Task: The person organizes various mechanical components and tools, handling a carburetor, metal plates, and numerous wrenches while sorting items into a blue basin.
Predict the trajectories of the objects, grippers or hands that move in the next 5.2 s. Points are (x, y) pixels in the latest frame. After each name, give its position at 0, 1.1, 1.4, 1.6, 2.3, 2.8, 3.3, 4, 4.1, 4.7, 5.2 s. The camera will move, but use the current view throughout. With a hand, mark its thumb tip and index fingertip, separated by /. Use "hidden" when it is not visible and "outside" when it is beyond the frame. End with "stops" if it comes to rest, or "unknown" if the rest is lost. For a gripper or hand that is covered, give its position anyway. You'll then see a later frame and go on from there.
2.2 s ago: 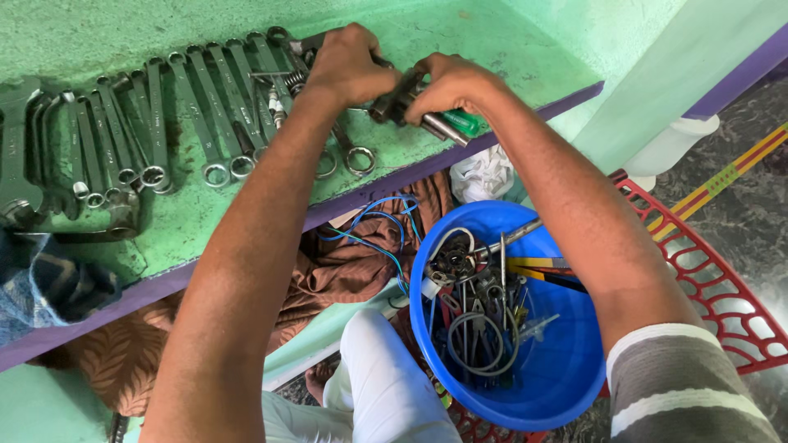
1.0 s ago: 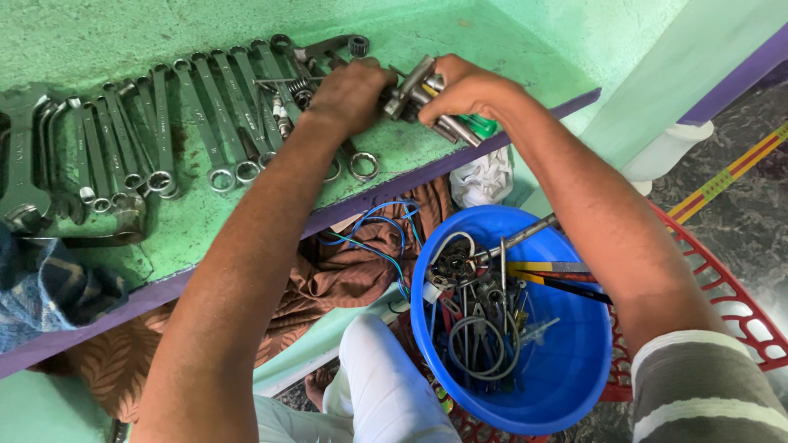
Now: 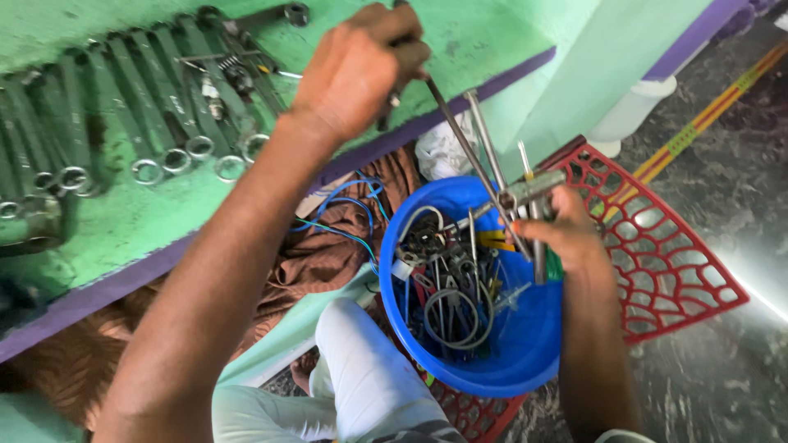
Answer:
bunch of metal tools with green-handled screwdriver: (532, 215) (460, 303) (451, 304) (448, 307) stops
bunch of tools with long dark rod: (431, 92) (421, 265) (416, 271) (416, 267) hidden hidden hidden hidden hidden hidden hidden
dark flat hook spanner: (256, 20) (256, 20) (256, 20) (256, 20) (256, 20) (256, 20) outside (218, 23) (209, 18) outside (179, 17)
left hand: (414, 76)/(414, 61) (423, 298)/(425, 295) (422, 305)/(423, 304) (426, 303)/(430, 300) (434, 240)/(431, 224) (229, 63)/(187, 34) (236, 6)/outside outside outside outside (185, 50)/(165, 29)
right hand: (514, 226)/(521, 190) (441, 306)/(459, 279) (443, 316)/(454, 284) (448, 312)/(458, 284) (445, 215)/(440, 200) (282, 27)/outside (288, 12)/(303, 10) outside outside (232, 81)/(247, 10) (229, 72)/(237, 31)

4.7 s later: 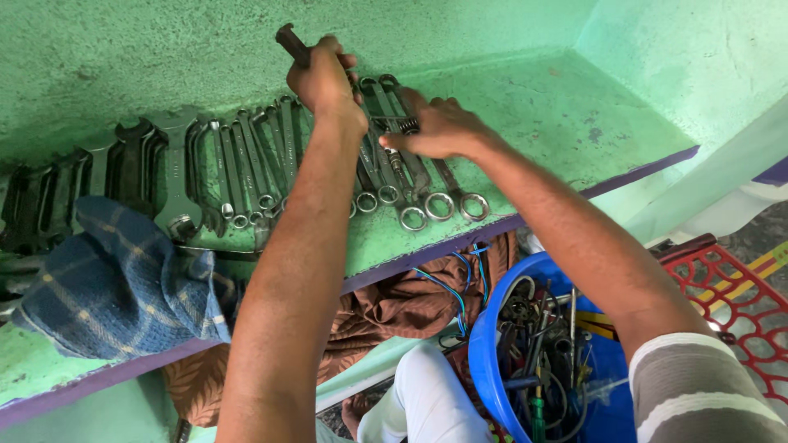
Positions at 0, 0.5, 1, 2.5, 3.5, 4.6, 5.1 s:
dark flat hook spanner: (314, 62) (360, 89) (365, 94) (529, 302) (492, 346) hidden hidden
bunch of ring spanners and spring tool: (431, 158) (421, 156) (437, 139) (619, 356) (524, 360) (538, 368) (538, 368)
thin metal pin: (455, 151) (455, 151) (455, 151) (455, 151) (455, 151) (455, 151) (431, 152)
left hand: (331, 41)/(334, 51) (357, 115)/(344, 95) (353, 128)/(350, 114) (536, 307)/(530, 293) (519, 362)/(504, 327) (475, 226)/(488, 205) (376, 115)/(367, 94)
right hand: (386, 143)/(408, 87) (381, 133)/(394, 101) (419, 128)/(417, 83) (591, 315)/(590, 297) (544, 358)/(542, 330) (503, 217)/(508, 199) (452, 152)/(441, 151)

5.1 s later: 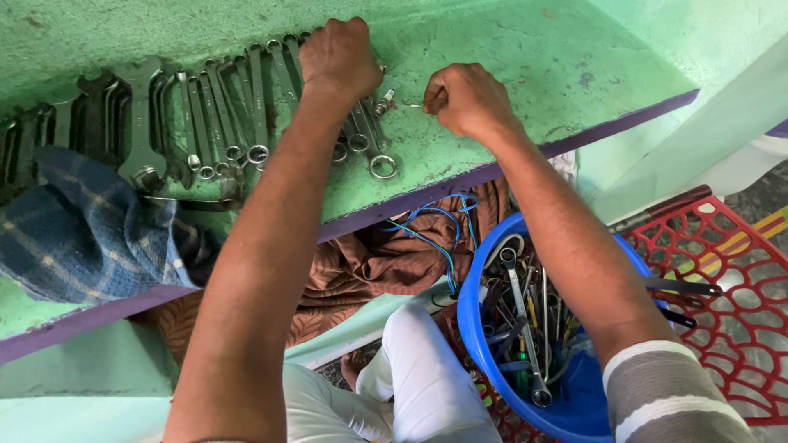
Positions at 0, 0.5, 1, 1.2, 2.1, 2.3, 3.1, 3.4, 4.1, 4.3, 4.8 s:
spark plug: (385, 102) (385, 102) (385, 102) (381, 82) outside outside (275, 173) (299, 281) (315, 350) (310, 345) (310, 323)
spark plug: hidden hidden hidden hidden hidden hidden hidden (451, 186) (379, 273) hidden hidden
thin metal pin: (419, 106) hidden hidden hidden hidden hidden hidden hidden (349, 303) (341, 299) hidden
small silver wrench: hidden hidden (432, 30) (429, 41) (419, 78) (417, 86) (415, 113) (409, 168) (370, 222) (360, 276) (337, 288)
left hand: (362, 68)/(353, 45) (364, 42)/(350, 29) (379, 36)/(358, 22) (375, 85)/(369, 73) outside/(367, 24) outside/(369, 17) (227, 123)/(293, 108) (251, 224)/(316, 183) (301, 291)/(333, 266) (287, 290)/(324, 269) (276, 293)/(345, 256)
right hand: (440, 106)/(429, 105) (394, 53)/(395, 34) (417, 27)/(416, 35) (410, 120)/(394, 102) (388, 105)/(400, 100) (398, 112)/(407, 103) (404, 90)/(413, 96) (422, 157)/(425, 164) (379, 227)/(376, 237) (363, 266)/(369, 278) (329, 304)/(348, 282)

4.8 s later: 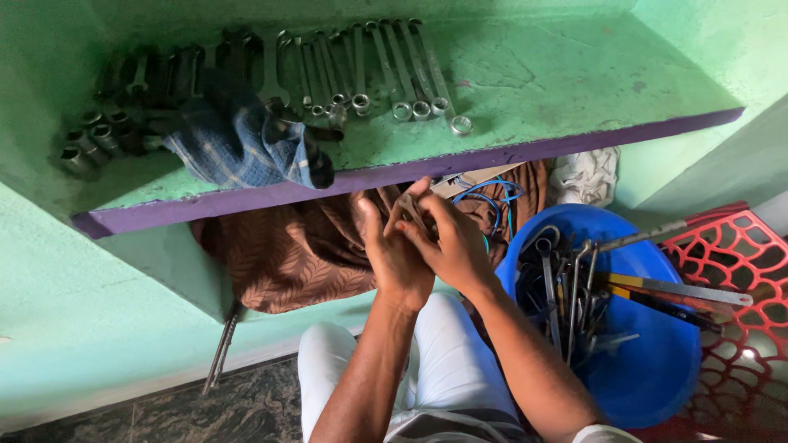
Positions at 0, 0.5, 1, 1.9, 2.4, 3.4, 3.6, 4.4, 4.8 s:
spark plug: (404, 215) (437, 216) (465, 217) hidden hidden hidden hidden hidden hidden
small silver wrench: (412, 212) (459, 224) (486, 236) (555, 296) hidden hidden hidden hidden hidden
blue plaid cloth: (246, 141) (246, 141) (246, 141) (246, 141) (246, 141) (246, 141) (246, 141) (353, 164) (512, 43)
left hand: (365, 204)/(422, 187) (448, 222)/(443, 200) (469, 248)/(451, 223) (527, 269)/(525, 270) (524, 270)/(521, 268) (295, 225)/(287, 207) (231, 248)/(232, 235) (323, 234)/(337, 187) (382, 214)/(385, 195)
right hand: (403, 224)/(420, 209) (468, 201)/(452, 211) (504, 205)/(467, 191) (577, 280)/(544, 278) (578, 273)/(545, 275) (318, 189)/(315, 146) (210, 194)/(204, 133) (322, 174)/(330, 148) (506, 35)/(529, 24)

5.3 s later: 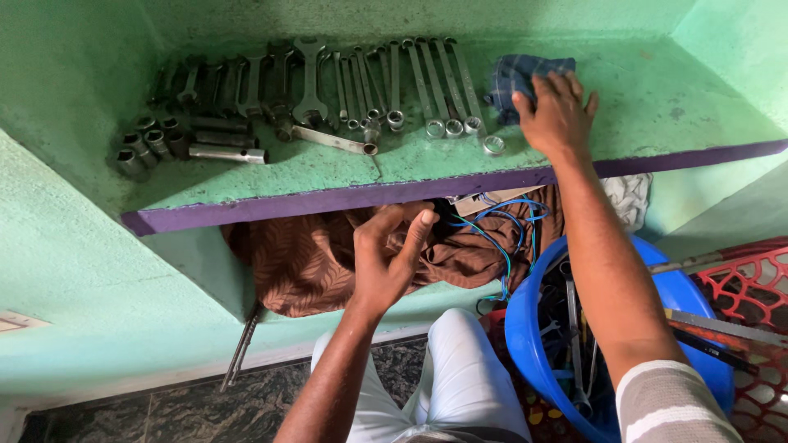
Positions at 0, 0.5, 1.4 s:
left hand: (428, 215)/(426, 208) (427, 88)/(419, 59) (409, 102)/(417, 94)
right hand: (519, 96)/(537, 79) (458, 63)/(462, 52) (429, 92)/(457, 60)

